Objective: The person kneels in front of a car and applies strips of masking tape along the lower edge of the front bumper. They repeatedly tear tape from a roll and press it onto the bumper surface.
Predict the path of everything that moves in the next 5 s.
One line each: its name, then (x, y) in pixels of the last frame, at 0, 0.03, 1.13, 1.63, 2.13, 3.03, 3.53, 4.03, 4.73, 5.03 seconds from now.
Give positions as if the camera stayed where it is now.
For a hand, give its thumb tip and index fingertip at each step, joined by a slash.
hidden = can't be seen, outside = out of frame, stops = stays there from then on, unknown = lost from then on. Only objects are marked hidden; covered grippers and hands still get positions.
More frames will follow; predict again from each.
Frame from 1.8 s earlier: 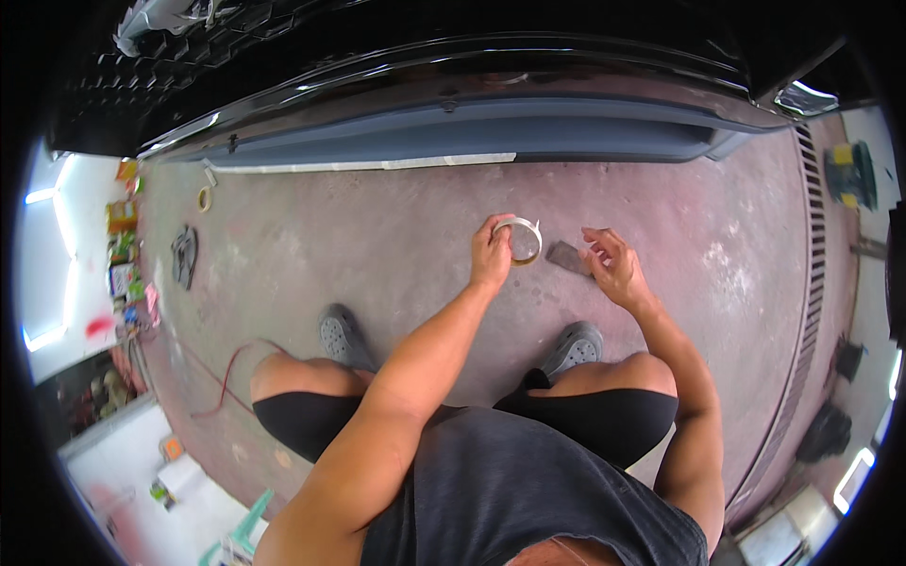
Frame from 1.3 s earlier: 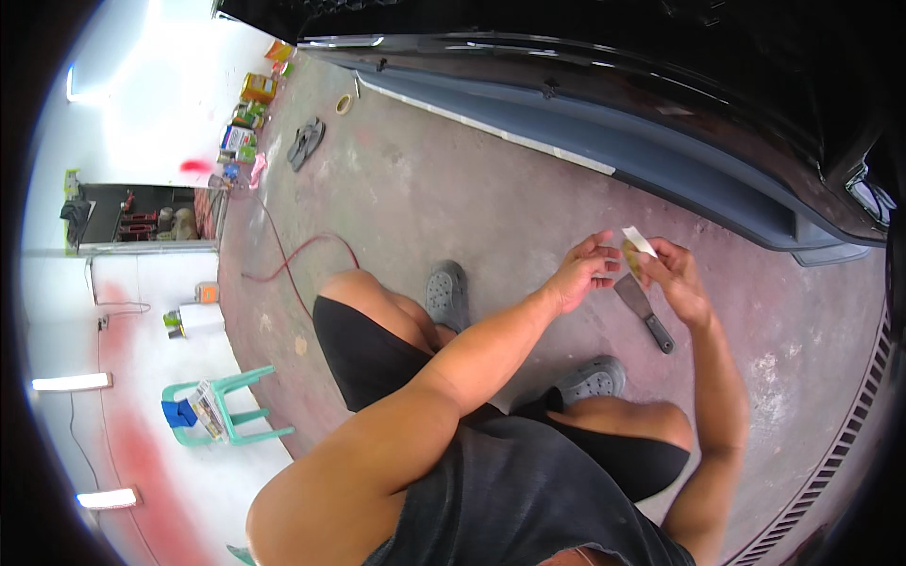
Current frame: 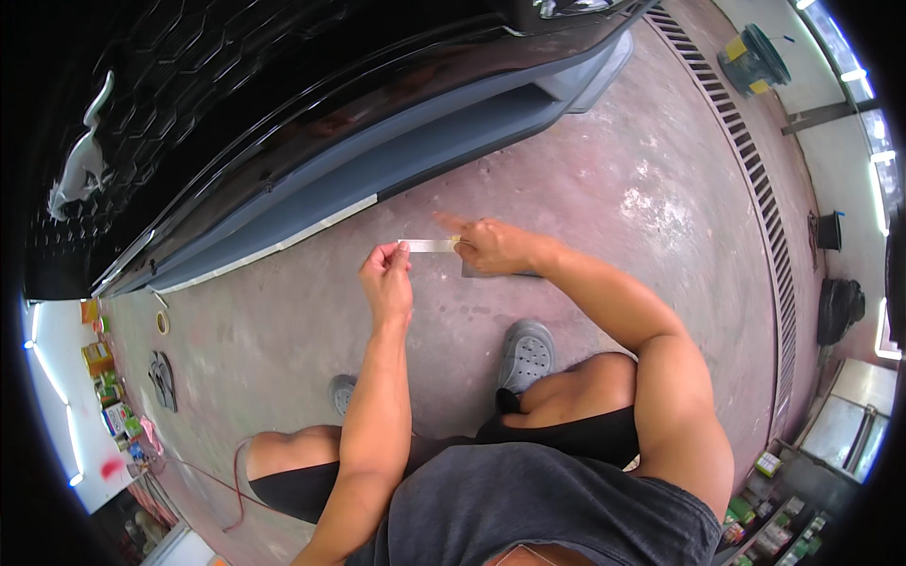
masking tape roll: (459, 246) (460, 243) (454, 210) (448, 209) (449, 207) (439, 201) (438, 212) (441, 220) (437, 243) (457, 257)
strip of masking tape: (428, 246) (430, 244) (437, 235) (439, 236) (426, 252) (391, 267) (402, 264) (399, 257) (411, 260) (369, 246)
left hand: (407, 243)/(408, 248) (406, 244)/(408, 248) (432, 251)/(426, 252) (436, 253)/(432, 253) (445, 249)/(415, 256) (412, 252)/(378, 272) (423, 247)/(397, 269) (419, 246)/(384, 265) (422, 245)/(396, 256) (373, 245)/(353, 251)
right hand: (467, 250)/(445, 213) (466, 249)/(443, 213) (475, 234)/(452, 171) (468, 228)/(440, 168) (464, 241)/(446, 186) (456, 240)/(434, 232) (446, 242)/(435, 231) (449, 246)/(434, 219) (444, 248)/(444, 245) (458, 255)/(449, 232)

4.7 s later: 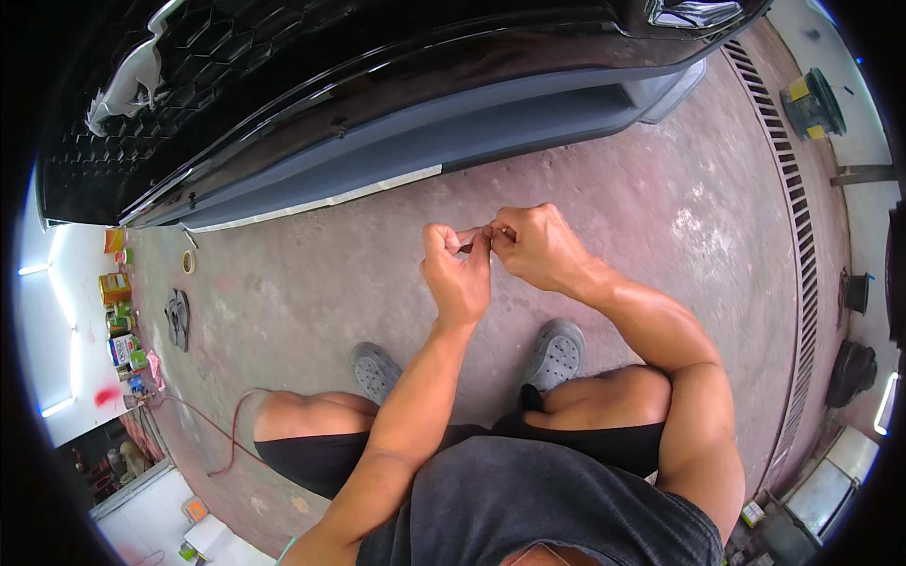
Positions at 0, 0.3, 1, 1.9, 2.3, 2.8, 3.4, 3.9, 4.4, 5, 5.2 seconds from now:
masking tape roll: (498, 231) (513, 249) (513, 220) (524, 172) (513, 165) hidden hidden hidden (532, 163) stops
strip of masking tape: (469, 243) (425, 222) (477, 217) (475, 175) (460, 169) (456, 169) (461, 167) stops
left hand: (482, 230)/(454, 237) (430, 221)/(407, 224) (477, 231)/(460, 223) (456, 181)/(444, 179) (437, 176)/(420, 181) stops
right hand: (505, 237)/(504, 234) (515, 247)/(509, 222) (496, 214)/(492, 218) (499, 179)/(497, 180) (484, 169)/(482, 170) (482, 166)/(481, 170) (486, 164)/(483, 166) (486, 162)/(484, 164) stops

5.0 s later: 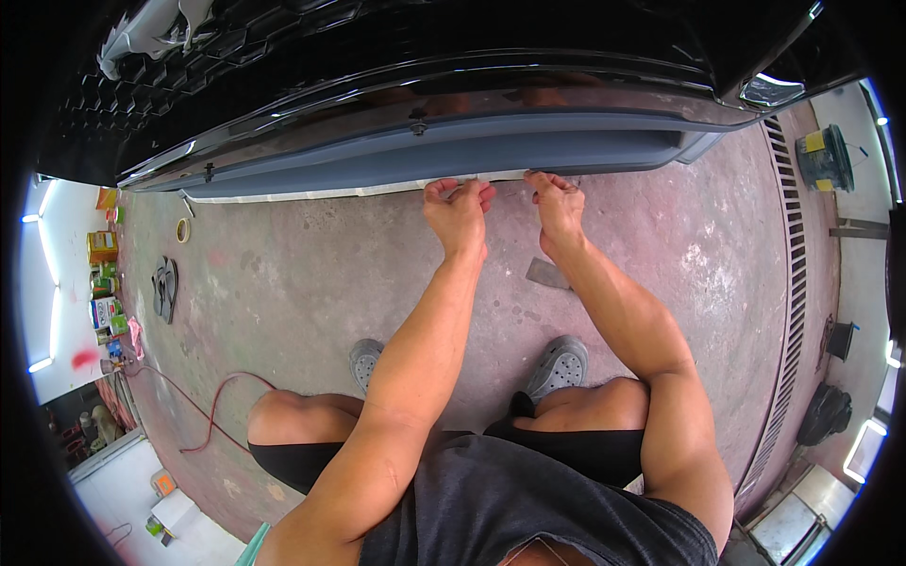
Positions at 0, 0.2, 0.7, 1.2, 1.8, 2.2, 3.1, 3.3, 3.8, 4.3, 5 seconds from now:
masking tape roll: (572, 184) (574, 184) (573, 183) (573, 182) (573, 183) (576, 183) (600, 190) (577, 182) (581, 193) (634, 259) (847, 402)
left hand: (476, 179)/(457, 181) (481, 179)/(457, 179) (481, 177)/(453, 180) (478, 178)/(450, 181) (482, 178)/(453, 181) (482, 179)/(454, 182) (492, 230)/(495, 180) (481, 231)/(482, 182) (466, 220)/(481, 176) (475, 215)/(480, 170) (470, 214)/(482, 169)
right hand: (530, 171)/(531, 178) (532, 172)/(532, 177) (533, 171)/(534, 175) (531, 175)/(535, 179) (534, 173)/(539, 178) (533, 171)/(538, 178) (557, 196)/(549, 170) (550, 203)/(521, 176) (557, 210)/(530, 176) (554, 236)/(555, 209) (743, 332)/(740, 333)

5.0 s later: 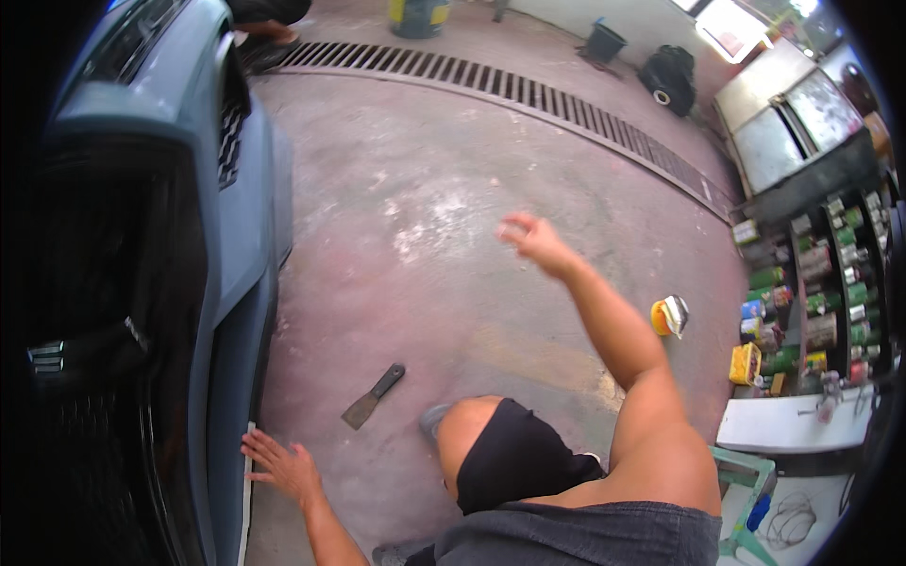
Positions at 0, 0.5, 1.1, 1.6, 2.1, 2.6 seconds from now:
putty knife with black handle: (374, 396) (374, 396) (374, 396) (359, 397) (268, 427) (262, 429)
left hand: (288, 445)/(250, 431) (310, 434)/(267, 424) (305, 457)/(262, 440) (311, 466)/(264, 466) (320, 474)/(275, 478) (321, 472)/(276, 477)
right hand: (502, 233)/(511, 224) (430, 323)/(429, 313) (415, 343)/(410, 335) (381, 388)/(359, 387) (283, 422)/(261, 421) (277, 424)/(258, 420)

